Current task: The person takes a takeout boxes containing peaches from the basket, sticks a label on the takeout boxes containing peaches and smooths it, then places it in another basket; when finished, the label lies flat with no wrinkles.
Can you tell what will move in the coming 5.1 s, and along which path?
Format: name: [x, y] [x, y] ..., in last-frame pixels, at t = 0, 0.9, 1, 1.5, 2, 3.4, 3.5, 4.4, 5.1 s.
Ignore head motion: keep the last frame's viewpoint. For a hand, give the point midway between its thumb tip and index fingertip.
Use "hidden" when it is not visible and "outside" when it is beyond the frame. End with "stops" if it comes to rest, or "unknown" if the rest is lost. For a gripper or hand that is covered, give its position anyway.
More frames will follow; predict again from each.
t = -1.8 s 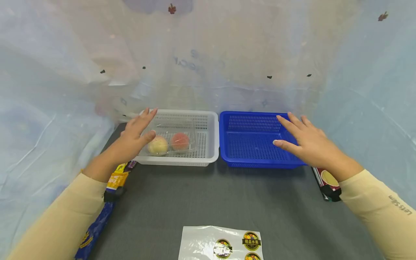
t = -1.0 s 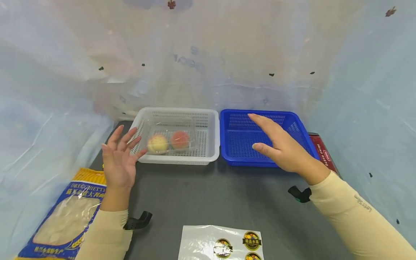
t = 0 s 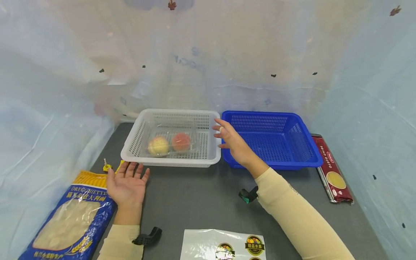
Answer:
clear plastic box of peaches: [172, 137] [172, 137] [172, 137] [172, 137] [169, 138] [168, 138] [169, 138] [168, 128] [183, 154]
left hand: [115, 163] [129, 159] [130, 159] [136, 158] stops
right hand: [215, 123] [197, 120] [196, 120] [193, 127] [185, 139] [187, 131] [188, 131] [196, 123] [217, 148]

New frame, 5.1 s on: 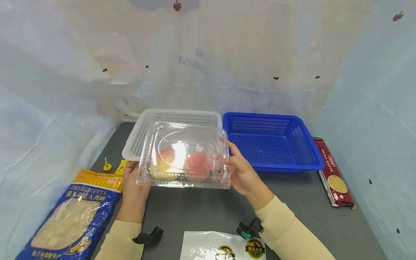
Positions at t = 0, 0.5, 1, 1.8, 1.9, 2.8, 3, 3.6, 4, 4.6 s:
clear plastic box of peaches: [185, 155] [208, 180] [225, 201] [235, 195] [235, 194] [237, 191] stops
white sticker backing sheet: [223, 248] [223, 248] [223, 248] [223, 248] [223, 248] [223, 248] [224, 250] [233, 252] [238, 248] [243, 203]
round black and gold label: [225, 253] [225, 253] [225, 253] [225, 253] [225, 253] [225, 253] [225, 253] [233, 258] [238, 257] [245, 203]
left hand: [136, 158] [137, 157] [137, 158] [141, 165] [144, 168] [187, 232] [188, 252] [196, 249] [201, 236] [203, 194]
right hand: [219, 149] [241, 174] [253, 194] [260, 191] [261, 190] [262, 187] [262, 187] [262, 187] [268, 184] [284, 165]

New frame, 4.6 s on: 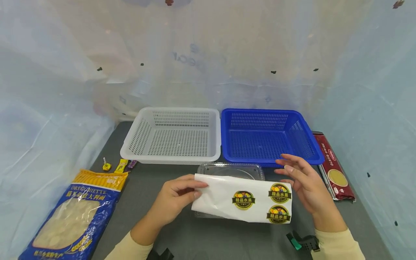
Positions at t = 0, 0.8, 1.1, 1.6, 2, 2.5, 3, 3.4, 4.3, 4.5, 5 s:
white sticker backing sheet: [242, 199] [233, 150] [235, 152] [234, 153] [233, 155] [232, 156] [231, 157] [231, 158] [235, 191] [238, 206] [237, 226]
round black and gold label: [243, 200] [236, 150] [238, 153] [237, 153] [236, 156] [235, 157] [235, 159] [236, 159] [246, 169] [247, 170] [246, 172]
left hand: [200, 192] [198, 152] [199, 153] [199, 153] [200, 153] [201, 153] [201, 154] [201, 155] [202, 186] [205, 200] [197, 229]
right hand: [283, 161] [285, 136] [274, 138] [248, 150] [243, 154] [238, 160] [238, 156] [242, 158] [253, 166] [256, 166] [251, 172]

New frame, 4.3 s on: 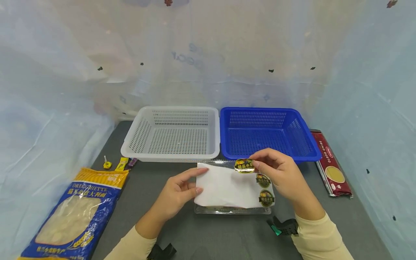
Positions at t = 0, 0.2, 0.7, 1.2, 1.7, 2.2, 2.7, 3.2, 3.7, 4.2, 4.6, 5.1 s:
white sticker backing sheet: [234, 187] [236, 202] [236, 222] [233, 230] stops
round black and gold label: [244, 165] [245, 167] [245, 169] [239, 175] [232, 178] [231, 177] [232, 181] stops
left hand: [202, 182] [204, 196] [197, 224] [191, 224] [202, 185] [223, 180] [225, 181] [225, 181] [223, 186] [224, 186] [225, 200] [223, 201]
right hand: [251, 162] [254, 163] [250, 169] [243, 175] [236, 178] [233, 177] [232, 180] [231, 180] [234, 186] [231, 185] [233, 193] [235, 198]

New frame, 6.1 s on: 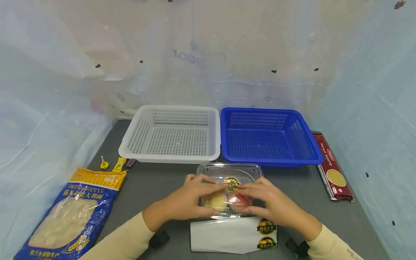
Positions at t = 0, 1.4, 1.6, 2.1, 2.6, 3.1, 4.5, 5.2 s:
clear plastic box of peaches: [231, 190] [231, 190] [231, 190] [233, 190] [234, 190] [234, 193] [243, 154] [257, 135]
round black and gold label: [231, 184] [231, 184] [231, 184] [233, 186] [234, 186] [233, 189] [239, 151] [253, 129]
left hand: [220, 201] [192, 176] [197, 179] [200, 181] [204, 185] [203, 186] [207, 145] [223, 127]
right hand: [238, 202] [327, 170] [327, 169] [316, 164] [306, 164] [306, 164] [305, 161] [305, 160]

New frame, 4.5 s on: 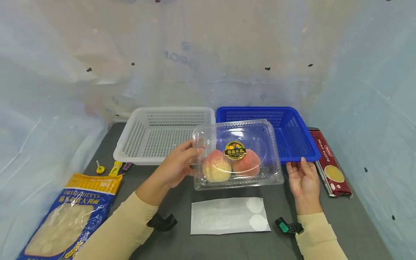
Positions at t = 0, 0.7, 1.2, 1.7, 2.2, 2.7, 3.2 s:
clear plastic box of peaches: [237, 155] [250, 135] [259, 130] [262, 134] stops
round black and gold label: [235, 151] [248, 128] [259, 124] [265, 129] [265, 130] [258, 132] [260, 130]
left hand: [202, 146] [218, 128] [232, 123] [238, 125] [237, 124] [237, 123] [234, 116]

